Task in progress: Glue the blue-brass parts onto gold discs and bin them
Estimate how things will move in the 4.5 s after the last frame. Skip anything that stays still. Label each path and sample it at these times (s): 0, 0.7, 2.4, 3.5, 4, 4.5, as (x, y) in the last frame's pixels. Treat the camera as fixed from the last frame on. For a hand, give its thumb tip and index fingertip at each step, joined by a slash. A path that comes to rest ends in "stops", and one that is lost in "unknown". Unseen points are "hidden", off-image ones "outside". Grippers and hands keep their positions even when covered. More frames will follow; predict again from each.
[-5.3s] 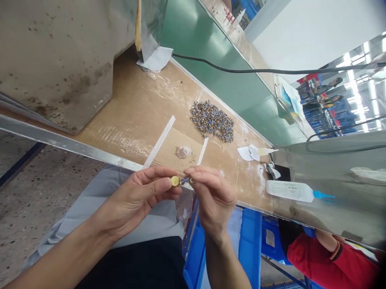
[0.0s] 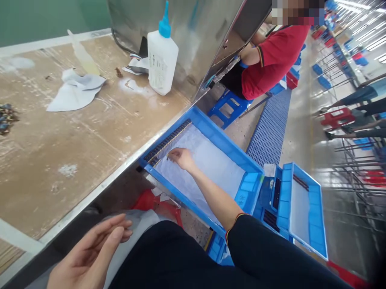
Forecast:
pile of blue-brass parts: (7, 118) (7, 118) (7, 118) outside outside outside
right hand: (168, 156)/(169, 157) (160, 157)/(163, 155) outside (45, 190)/(10, 168) (15, 200)/(13, 207) (29, 206)/(34, 211)

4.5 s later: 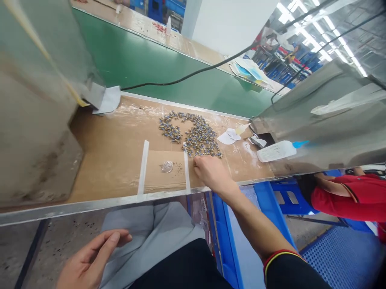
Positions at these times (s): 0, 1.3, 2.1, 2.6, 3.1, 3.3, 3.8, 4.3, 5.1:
blue-brass part: hidden (205, 205) (195, 200) (189, 198) (189, 196) (192, 194) (199, 186) (219, 172) (225, 172)
blue-brass part: hidden hidden hidden hidden hidden (213, 162) (216, 165) (224, 174) (226, 175)
left hand: (118, 233)/(121, 236) (206, 208)/(204, 216) (196, 204)/(199, 213) (190, 203)/(192, 210) (185, 201)/(190, 207) (189, 198)/(193, 206) (195, 191)/(199, 197) (213, 176)/(221, 181) (217, 176)/(227, 182)
right hand: (200, 167)/(197, 170) (204, 205)/(202, 198) (197, 193)/(192, 192) (218, 170)/(216, 167) (217, 165)/(212, 160) (217, 164)/(212, 161) (218, 167)/(217, 164) (225, 174)/(223, 170) (228, 174)/(225, 170)

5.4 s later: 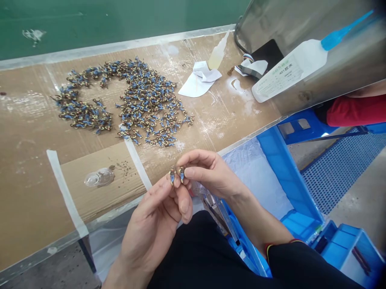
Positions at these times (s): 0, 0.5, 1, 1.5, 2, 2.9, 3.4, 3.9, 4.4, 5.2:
blue-brass part: (173, 177) (173, 178) (172, 181) (161, 159) stops
blue-brass part: (182, 174) (183, 176) (184, 180) (190, 170) (189, 175) (183, 183) (183, 185) (181, 184) (180, 185) (187, 133)
left hand: (173, 176)/(182, 189) (173, 178)/(181, 192) (172, 181)/(179, 196) (159, 169)/(160, 171) (176, 182)/(181, 190) (182, 191)/(188, 203) (183, 194)/(188, 212) (181, 186)/(192, 201) (180, 190)/(186, 205) (120, 151)/(124, 145)
right hand: (183, 174)/(180, 166) (185, 175)/(181, 167) (185, 178)/(181, 170) (191, 171)/(185, 161) (190, 175)/(187, 167) (183, 179)/(177, 179) (184, 178)/(177, 181) (181, 176)/(177, 177) (180, 176)/(179, 177) (188, 134)/(184, 131)

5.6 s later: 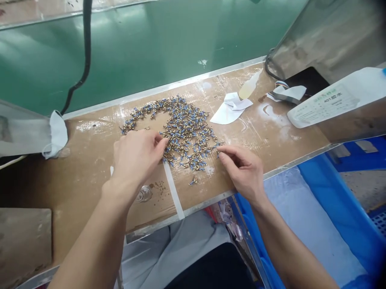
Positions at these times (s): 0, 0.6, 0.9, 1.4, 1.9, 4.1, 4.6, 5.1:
blue-brass part: (218, 153) (219, 153) (219, 155) (219, 156) (219, 155) hidden (208, 167) (157, 223)
left hand: (163, 140)/(162, 145) (161, 137)/(160, 140) (175, 151)/(171, 154) (176, 148)/(180, 139) (176, 138)/(167, 132) unknown

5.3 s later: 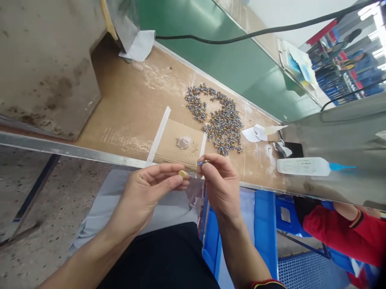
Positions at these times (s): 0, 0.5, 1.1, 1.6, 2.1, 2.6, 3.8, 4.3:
blue-brass part: (201, 163) (187, 176) (183, 170) (184, 170) (190, 143) (186, 142) stops
gold disc: (183, 174) (185, 180) (183, 175) (183, 179) (164, 159) stops
left hand: (187, 176)/(182, 169) (192, 180)/(186, 179) (189, 179)/(184, 174) (186, 182)/(184, 173) (169, 159)/(167, 152) (166, 154)/(167, 149) stops
right hand: (204, 165)/(207, 157) (189, 179)/(193, 174) (187, 174)/(184, 171) (188, 171)/(187, 168) (197, 141)/(190, 139) (194, 140)/(184, 140) stops

